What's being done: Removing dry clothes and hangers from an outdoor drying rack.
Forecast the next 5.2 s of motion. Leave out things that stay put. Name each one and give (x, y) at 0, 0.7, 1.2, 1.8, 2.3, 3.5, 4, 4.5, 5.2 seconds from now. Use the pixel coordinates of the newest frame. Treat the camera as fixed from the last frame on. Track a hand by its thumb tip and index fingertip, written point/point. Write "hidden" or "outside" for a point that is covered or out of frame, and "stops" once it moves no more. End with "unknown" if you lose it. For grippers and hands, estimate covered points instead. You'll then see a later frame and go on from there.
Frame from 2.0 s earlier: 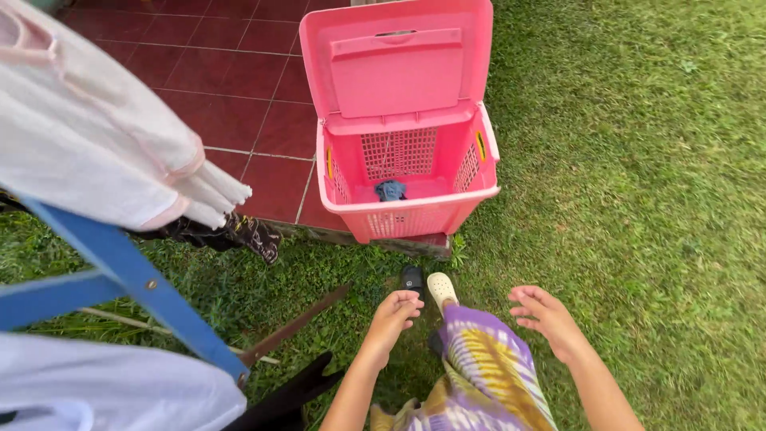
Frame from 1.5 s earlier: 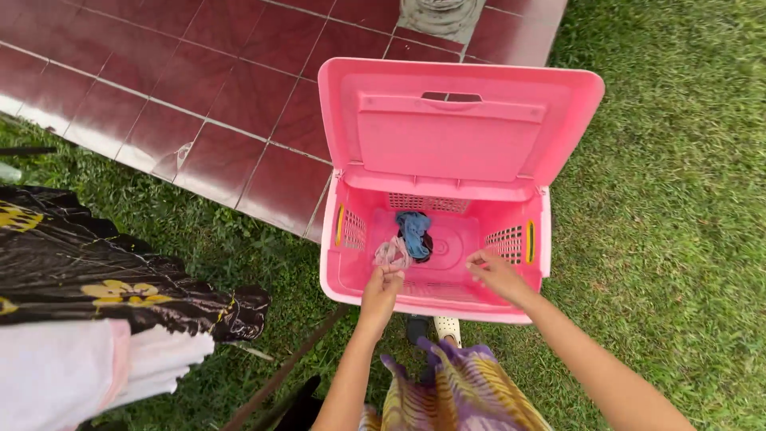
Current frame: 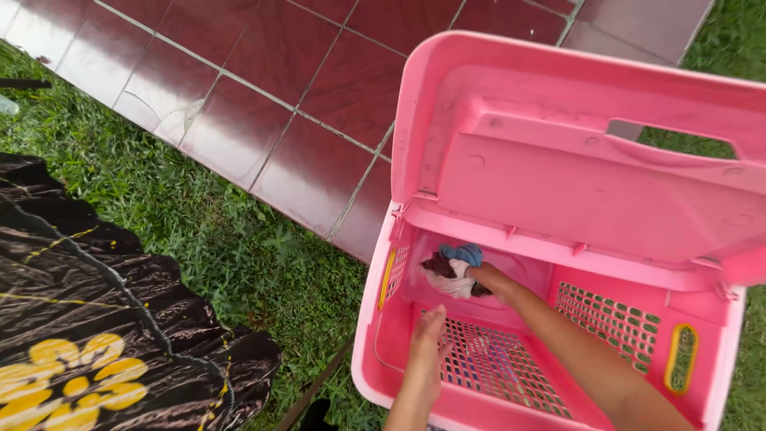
light blue underwear: (463, 254) hidden hidden hidden hidden outside outside outside outside
brown underwear: (440, 266) outside outside outside outside outside outside outside outside
pale pink-white underwear: (452, 281) outside outside outside outside outside outside outside outside
left hand: (438, 313)/(440, 307) outside/(383, 429) outside outside outside outside outside outside outside
right hand: (465, 274)/(460, 277) outside outside outside outside outside outside outside outside

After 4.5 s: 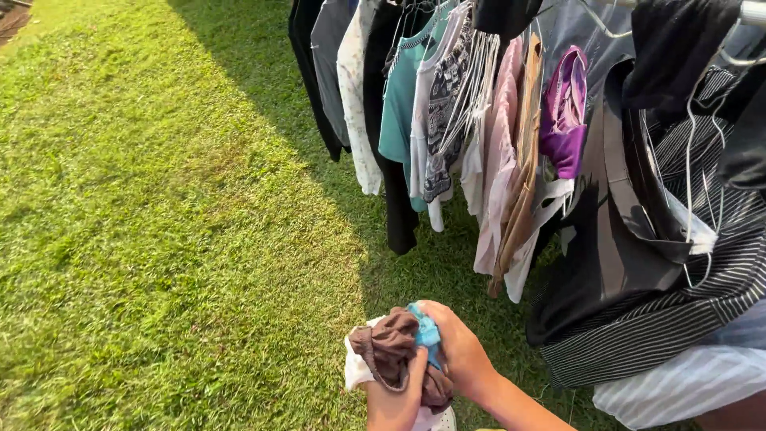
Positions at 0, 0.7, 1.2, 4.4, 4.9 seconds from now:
light blue underwear: (425, 332) (381, 199) (396, 151) hidden hidden
brown underwear: (393, 348) (310, 176) (332, 125) hidden hidden
pale pink-white underwear: (359, 365) (309, 223) (317, 163) hidden hidden
left hand: (422, 354)/(406, 333) (316, 159)/(318, 158) (345, 119)/(346, 117) unknown
right hand: (430, 339)/(422, 306) (465, 210)/(450, 209) (465, 153)/(476, 147) (492, 56)/(500, 55) (500, 59)/(509, 58)

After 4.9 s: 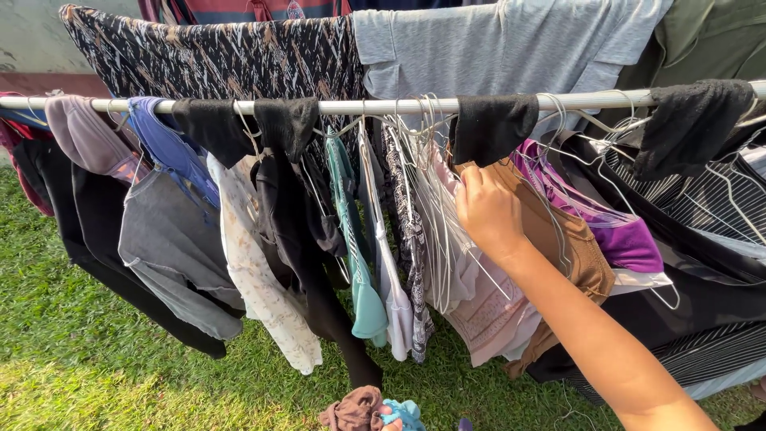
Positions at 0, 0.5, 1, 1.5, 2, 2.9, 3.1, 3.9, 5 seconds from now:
light blue underwear: hidden hidden (404, 390) outside outside outside (457, 406) outside outside
brown underwear: hidden hidden (350, 336) (442, 377) (482, 392) (452, 404) (378, 426) (412, 407) (528, 371)
pale pink-white underwear: hidden hidden (316, 357) (396, 360) (420, 356) (402, 377) (333, 393) (379, 381) (516, 321)
white wire hanger: (467, 233) (529, 305) (593, 409) (529, 409) (554, 416) (562, 387) (486, 364) (521, 389) (683, 413)
right hand: (458, 188)/(466, 184) (553, 276)/(553, 254) (618, 405)/(598, 399) (545, 414)/(534, 400) (552, 427)/(561, 404) (466, 405)/(464, 395) (542, 392)/(543, 377) outside outside

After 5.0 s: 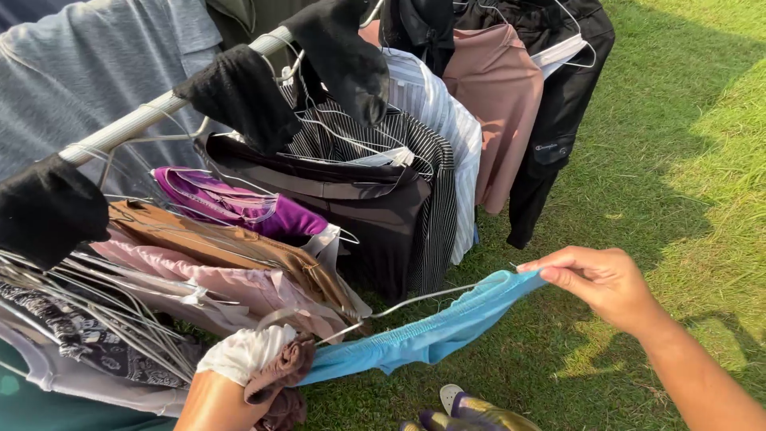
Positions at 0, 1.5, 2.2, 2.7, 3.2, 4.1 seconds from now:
light blue underwear: (425, 333) (554, 196) (503, 181) (450, 165) (511, 166) (398, 158)
brown underwear: (283, 381) (404, 222) (332, 308) (371, 299) (297, 150) (127, 90)
pale pink-white underwear: (244, 352) (362, 213) (282, 344) (329, 320) (324, 208) (160, 201)
white wire hanger: (383, 316) (508, 167) (435, 137) (362, 106) (436, 86) (333, 108)
black sock: (242, 93) (242, 93) (242, 93) (242, 93) (270, 87) (113, 1)
left hand: (279, 384)/(284, 343) (423, 222)/(404, 200) (338, 291)/(313, 282) (388, 285)/(365, 266) (278, 117)/(269, 121) outside
right hand: (546, 275)/(533, 269) (624, 188)/(611, 172) unknown

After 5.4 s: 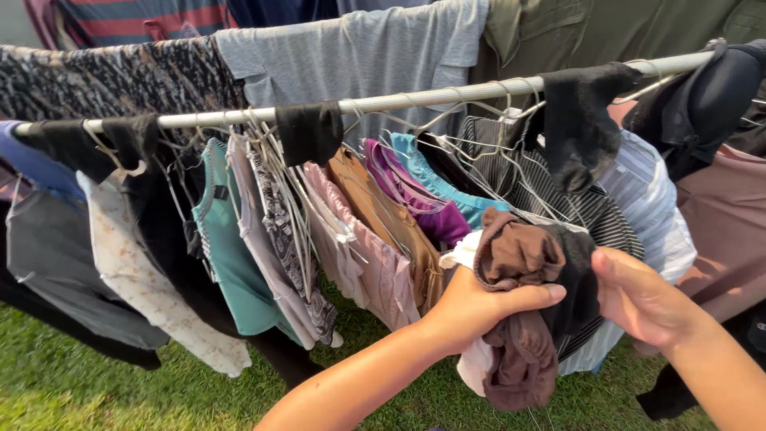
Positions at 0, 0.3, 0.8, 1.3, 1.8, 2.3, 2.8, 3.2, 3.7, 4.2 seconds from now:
brown underwear: (519, 293) (435, 283) (304, 256) (306, 252) (326, 266) (323, 261) (385, 359) (376, 332) (332, 337) (297, 324)
pale pink-white underwear: (469, 299) (384, 259) (275, 303) (279, 294) (298, 295) (312, 310) (307, 354) (293, 387) (212, 362) (243, 345)
black sock: (574, 281) (510, 255) (431, 70) (431, 27) (446, 116) (404, 125) stops
left hand: (554, 295)/(542, 243) (470, 289)/(456, 235) (313, 226)/(326, 201) (316, 230)/(330, 208) (330, 242)/(348, 238) (324, 254)/(326, 236) (358, 344)/(349, 335) (327, 366)/(322, 358) (246, 335)/(241, 319) (260, 332)/(269, 274)
right hand: (597, 252)/(557, 257) (512, 205)/(490, 211) (430, 24)/(424, 22) (408, 16)/(416, 8) (444, 79)/(457, 70) (359, 311)/(372, 280) (390, 323)/(383, 318) (398, 274)/(395, 265) (418, 300)/(413, 275) (326, 372)/(318, 335)

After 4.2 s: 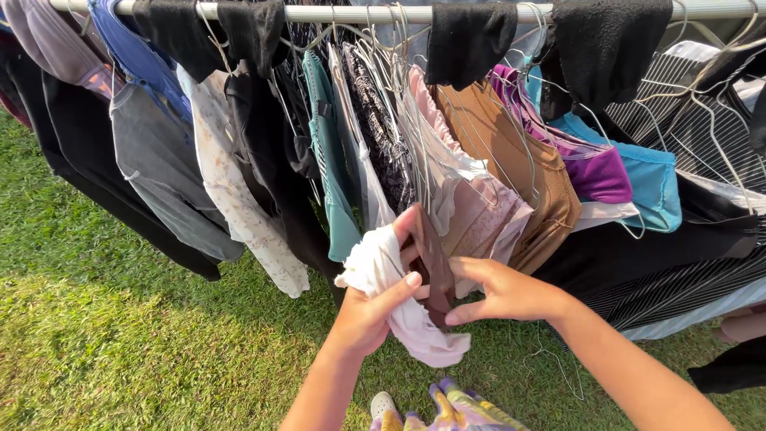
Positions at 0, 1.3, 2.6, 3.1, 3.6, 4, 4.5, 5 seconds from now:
brown underwear: (433, 269) (404, 385) (461, 327) (359, 324) (373, 316) (348, 313) (394, 298) (436, 269)
pale pink-white underwear: (393, 287) (338, 336) (412, 367) (272, 295) (296, 309) (303, 311) (351, 261) (413, 206)
white wire hanger: hidden hidden hidden (425, 151) (429, 157) (441, 159) stops
left hand: (418, 277)/(413, 213) (353, 393)/(369, 325) (403, 375)/(406, 361) (335, 295)/(338, 283) (339, 304)/(328, 276) (338, 307)/(336, 285) (384, 264)/(384, 229) (455, 201)/(462, 202)
right hand: (454, 320)/(436, 281) (462, 377)/(479, 394) (490, 341)/(494, 329) (472, 259)/(463, 241) (421, 113)/(428, 93) (435, 104)/(437, 89) (427, 107)/(434, 82) (433, 93)/(430, 95)

